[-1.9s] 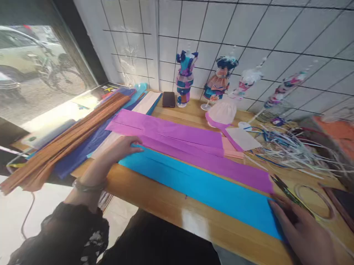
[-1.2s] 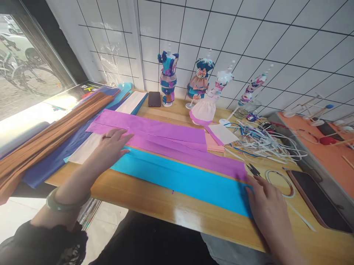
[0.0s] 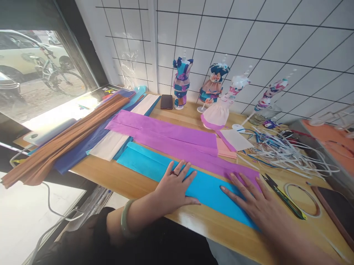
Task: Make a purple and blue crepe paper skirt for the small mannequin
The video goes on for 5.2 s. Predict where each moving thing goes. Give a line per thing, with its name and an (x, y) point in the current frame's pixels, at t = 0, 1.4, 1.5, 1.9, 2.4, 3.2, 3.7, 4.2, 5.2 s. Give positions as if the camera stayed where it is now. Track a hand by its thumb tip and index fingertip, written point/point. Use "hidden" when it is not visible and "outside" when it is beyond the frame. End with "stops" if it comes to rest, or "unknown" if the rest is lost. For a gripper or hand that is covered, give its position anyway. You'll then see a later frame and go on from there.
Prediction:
turquoise blue crepe paper strip: (185, 182) (190, 182) (191, 183) (185, 179) (184, 178) (184, 180) (186, 181) (189, 182) (171, 148)
left hand: (201, 206)/(197, 174) (195, 201)/(193, 174) (195, 199)/(193, 174) (194, 198)/(192, 173) (195, 198)/(193, 172) (170, 174)/(168, 156) (154, 160)/(154, 150) (146, 147)/(147, 148) (163, 133)/(163, 133)
right hand: (249, 200)/(221, 188) (224, 205)/(208, 187) (201, 208)/(198, 184) (218, 216)/(227, 190) (259, 226)/(262, 208) (248, 203)/(246, 199) (253, 207)/(249, 202) unknown

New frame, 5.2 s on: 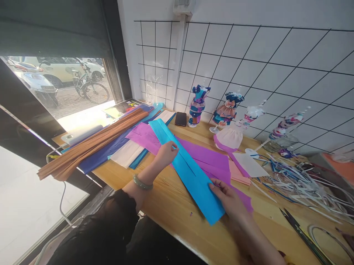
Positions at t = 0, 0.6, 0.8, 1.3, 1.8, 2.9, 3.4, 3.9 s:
turquoise blue crepe paper strip: (184, 163) (182, 163) (182, 164) (182, 162) (182, 162) (183, 163) (187, 161) (192, 156)
black and yellow snips: (306, 238) (306, 238) (306, 238) (306, 238) (304, 234) (211, 171) (208, 166) (213, 163)
left hand: (178, 148)/(178, 148) (192, 161)/(194, 158) (196, 163)/(196, 160) (193, 168)/(187, 171) (190, 167)/(189, 168) (191, 166)/(190, 167) (192, 161)/(191, 159) (199, 163)/(193, 163)
right hand: (210, 182)/(207, 180) (209, 195)/(208, 186) (210, 198)/(205, 192) (248, 218)/(240, 212) (309, 242)/(304, 234) (206, 172)/(206, 168) (200, 166)/(199, 167) (202, 162)/(202, 160)

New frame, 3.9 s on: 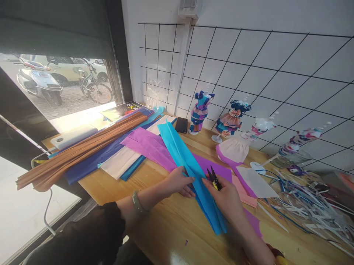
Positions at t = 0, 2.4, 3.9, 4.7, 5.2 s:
black and yellow snips: (215, 182) (242, 235) (229, 226) (251, 217) (264, 219)
left hand: (199, 179)/(192, 177) (203, 184)/(207, 183) (204, 188)/(208, 188) (206, 197)/(214, 193) (186, 156)/(193, 160)
right hand: (203, 178)/(203, 175) (221, 224)/(221, 227) (237, 216)/(226, 245) (238, 202)/(244, 217) (238, 210)/(255, 229)

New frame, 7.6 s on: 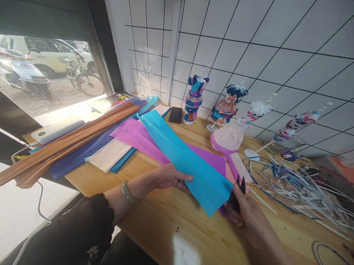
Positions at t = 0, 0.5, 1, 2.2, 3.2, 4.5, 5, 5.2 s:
black and yellow snips: (239, 193) (239, 213) (239, 238) (233, 227) (232, 226) (228, 225) (224, 220) (224, 220)

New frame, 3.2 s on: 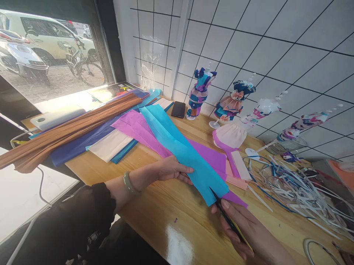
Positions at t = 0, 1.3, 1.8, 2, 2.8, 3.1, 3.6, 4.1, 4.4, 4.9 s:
black and yellow snips: (230, 219) (226, 218) (223, 214) (223, 214) (223, 213) (224, 214) (219, 208) (215, 204) stops
left hand: (197, 172)/(200, 171) (197, 173)/(200, 173) (197, 173)/(200, 172) (197, 173)/(198, 173) (196, 175)/(201, 173) (195, 179)/(197, 178) (196, 180)/(202, 174) stops
right hand: (218, 201)/(211, 213) (214, 198)/(221, 222) (211, 194)/(219, 219) (211, 195)/(220, 220) (211, 196)/(221, 221) (213, 195)/(220, 220) (212, 193)/(212, 210) (209, 189)/(215, 211) (208, 189)/(216, 213) (208, 189)/(217, 213)

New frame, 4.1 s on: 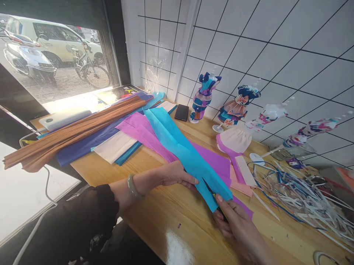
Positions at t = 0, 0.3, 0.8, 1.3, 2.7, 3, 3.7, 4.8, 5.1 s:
black and yellow snips: (220, 210) (219, 208) (219, 208) (218, 208) (252, 237) (241, 226) (217, 202) (207, 188) (206, 186)
right hand: (215, 194)/(220, 217) (213, 194)/(221, 220) (213, 194)/(223, 219) (212, 193)/(225, 219) (245, 224)/(239, 226) unknown

